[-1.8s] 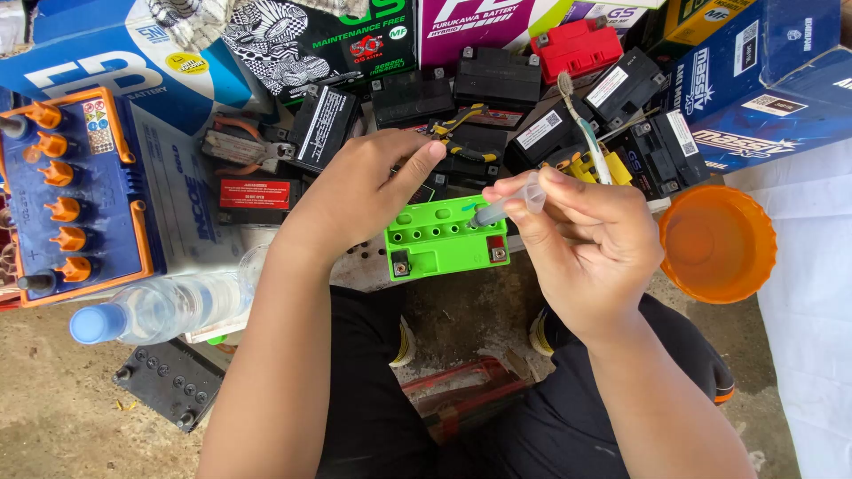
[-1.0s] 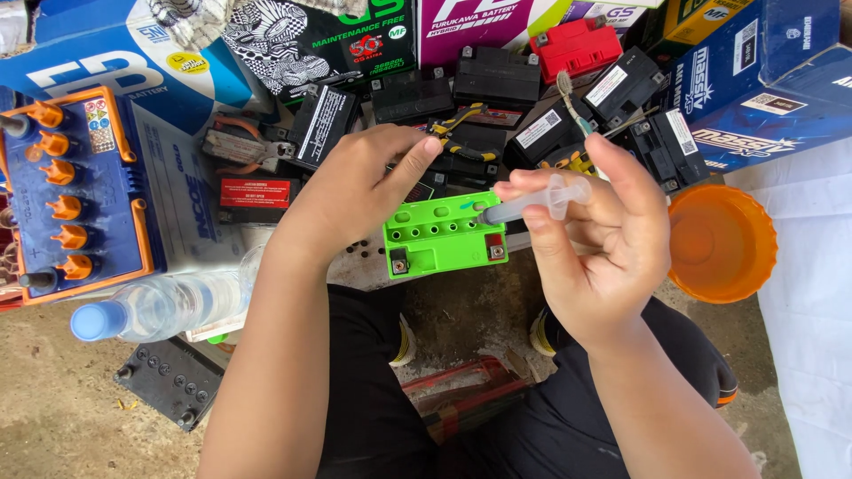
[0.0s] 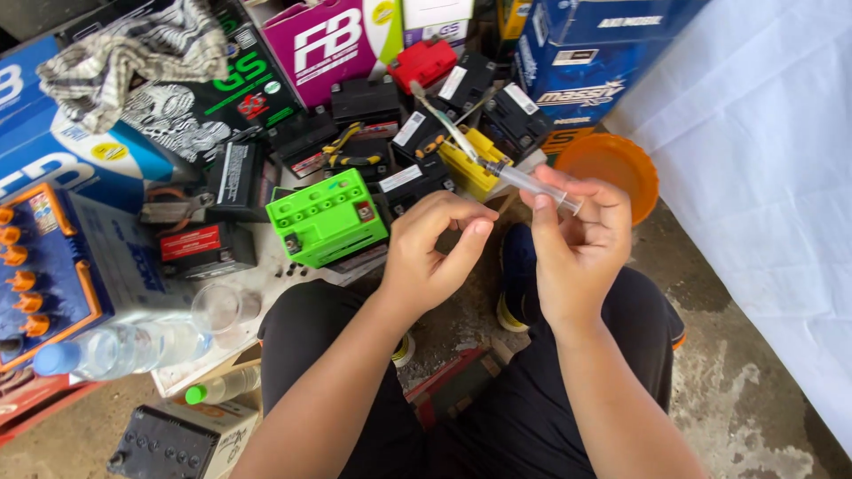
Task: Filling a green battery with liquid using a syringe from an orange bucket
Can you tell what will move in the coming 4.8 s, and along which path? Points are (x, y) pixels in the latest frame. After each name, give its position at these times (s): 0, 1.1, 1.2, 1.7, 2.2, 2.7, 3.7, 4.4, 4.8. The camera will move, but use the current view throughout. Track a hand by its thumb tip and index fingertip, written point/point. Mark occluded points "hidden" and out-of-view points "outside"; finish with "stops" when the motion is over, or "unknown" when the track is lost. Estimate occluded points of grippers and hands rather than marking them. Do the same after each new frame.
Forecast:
clear plastic syringe: (535, 186) (628, 208) (627, 215) (613, 222) (604, 226) stops
left hand: (487, 219)/(495, 213) (628, 209)/(626, 221) (628, 210)/(627, 223) (625, 215)/(617, 232) (611, 218)/(612, 237) (612, 217)/(621, 231) (594, 221)/(599, 233) (602, 218)/(605, 230) (603, 215)/(608, 229)
right hand: (539, 196)/(570, 187) (628, 223)/(622, 216) (624, 225)/(625, 220) (613, 226)/(611, 241) (603, 237)/(585, 247) (597, 236)/(581, 248) (603, 235)/(589, 246) stops

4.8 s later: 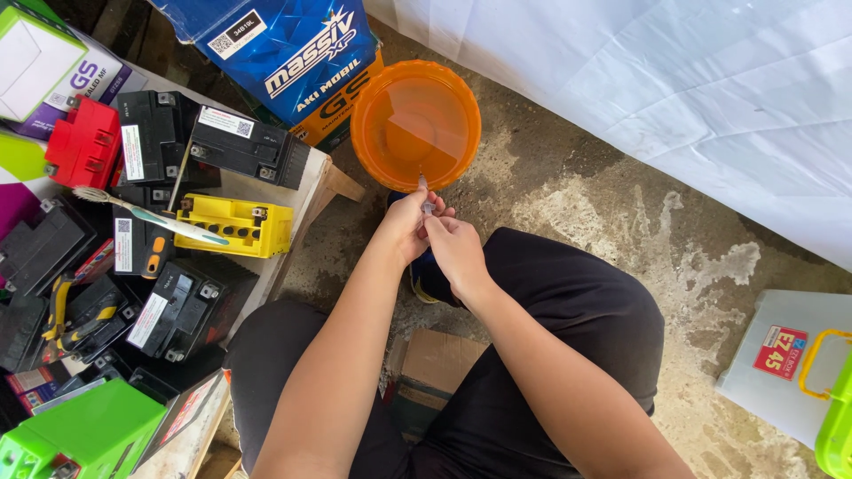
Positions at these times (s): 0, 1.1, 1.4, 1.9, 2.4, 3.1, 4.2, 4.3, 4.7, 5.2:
right hand: (428, 219)/(417, 233) (430, 228)/(418, 244) stops

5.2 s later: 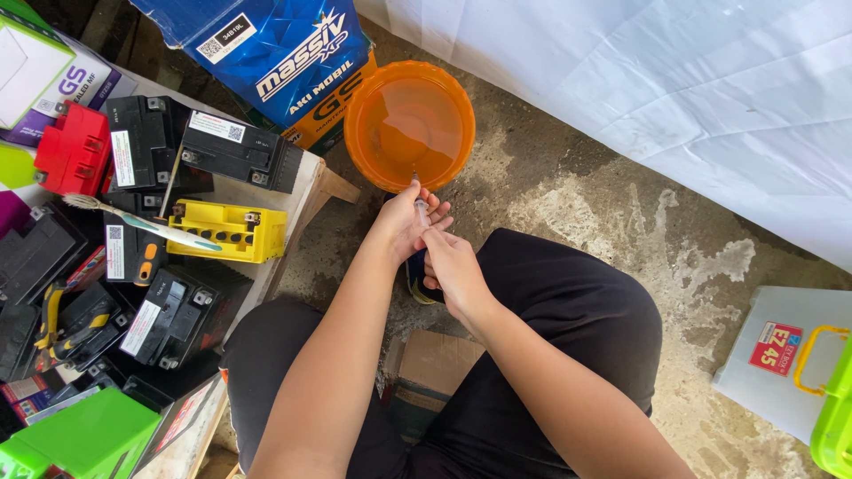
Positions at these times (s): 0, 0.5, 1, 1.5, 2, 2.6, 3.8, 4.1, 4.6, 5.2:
clear plastic syringe: (421, 208) (418, 197) (410, 194) (327, 258) (194, 389) outside outside outside outside outside
left hand: (414, 178)/(424, 194) (407, 179)/(435, 176) (420, 200)/(418, 175) (331, 272)/(338, 238) (192, 406)/(180, 377) outside outside outside outside outside
right hand: (421, 235)/(412, 250) (420, 234)/(408, 249) (404, 242)/(417, 217) (326, 316)/(336, 270) (259, 390)/(250, 337) outside outside outside outside outside

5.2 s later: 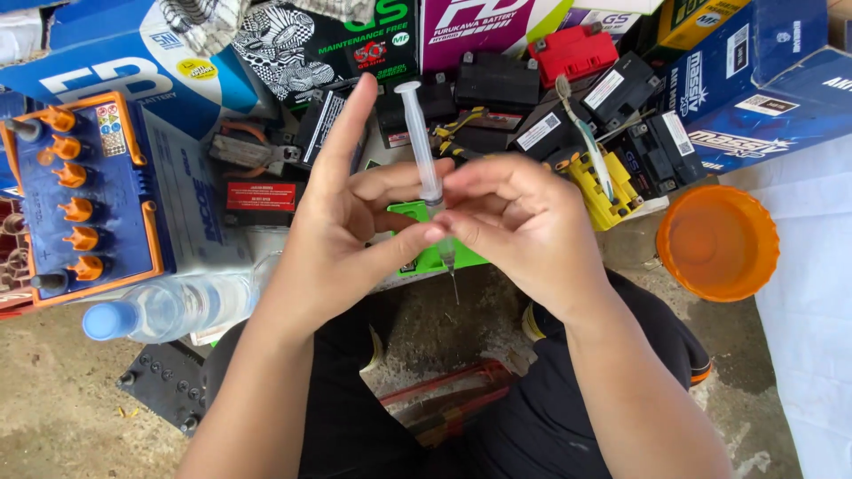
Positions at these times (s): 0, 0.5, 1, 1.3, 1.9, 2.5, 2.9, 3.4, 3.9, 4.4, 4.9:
clear plastic syringe: (430, 190) (418, 182) (420, 170) (366, 135) (341, 120) (363, 121) (370, 137) (378, 149) (383, 151) (386, 150) (394, 158)
green battery: (433, 242) (433, 242) (433, 242) (433, 242) (450, 233) stops
left hand: (438, 232)/(367, 86) (432, 225)/(358, 75) (431, 209)/(343, 65) (383, 174)/(261, 47) (369, 149)/(219, 37) (386, 154)/(259, 34) (396, 171)/(265, 40) (397, 184)/(268, 58) (400, 191)/(296, 59) (399, 182)/(307, 60) (404, 187)/(306, 59)
right hand: (446, 223)/(451, 186) (451, 217)/(437, 183) (448, 204)/(441, 185) (507, 209)/(502, 125) (468, 277)/(468, 185) (467, 277)/(470, 193) (469, 277)/(468, 191) (461, 282)/(470, 194) stops

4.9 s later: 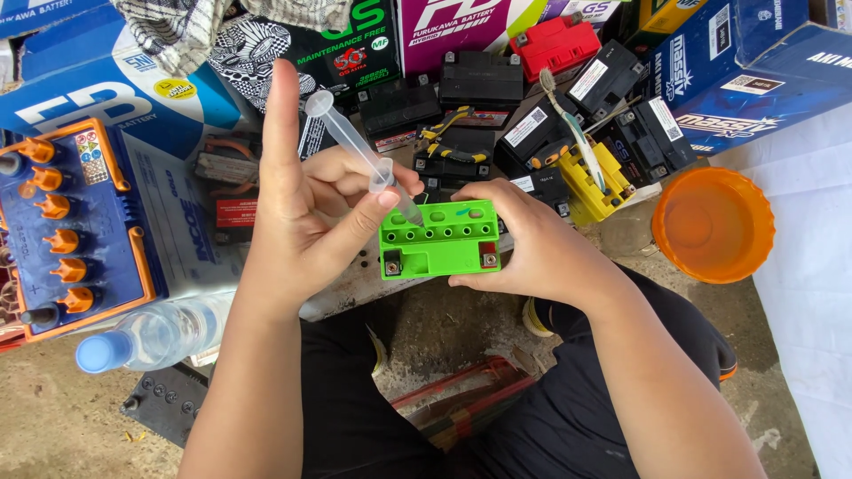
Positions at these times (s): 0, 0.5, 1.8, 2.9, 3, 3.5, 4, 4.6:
clear plastic syringe: (377, 169) (377, 169) (373, 171) (356, 173) (360, 175) (365, 179) (366, 177) (359, 171)
left hand: (388, 197)/(279, 76) (392, 200)/(308, 78) (392, 201)/(310, 93) (374, 197)/(274, 104) (374, 199)/(274, 106) (380, 202)/(287, 109) (385, 205)/(290, 108) (379, 196)/(285, 96)

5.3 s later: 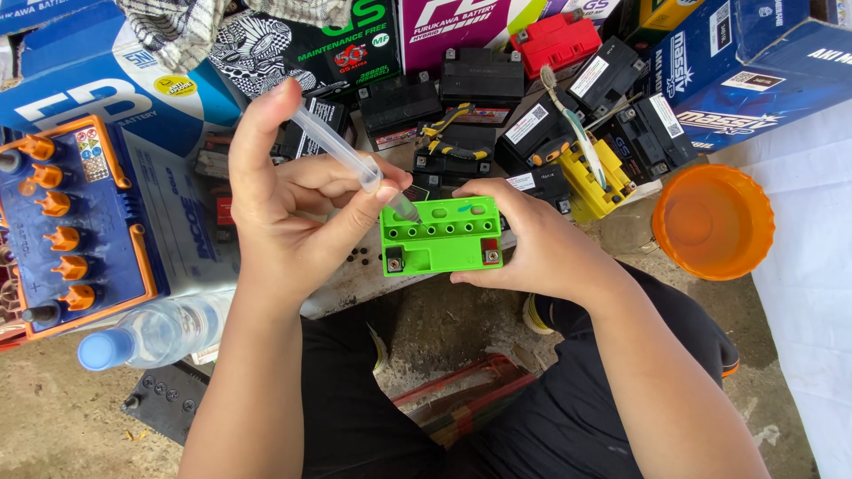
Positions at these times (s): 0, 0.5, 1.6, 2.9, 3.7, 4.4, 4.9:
left hand: (386, 195)/(285, 94) (386, 193)/(288, 94) (384, 194)/(305, 102) (384, 192)/(320, 115) (383, 196)/(318, 119) (385, 194)/(328, 120) (383, 196)/(326, 124)

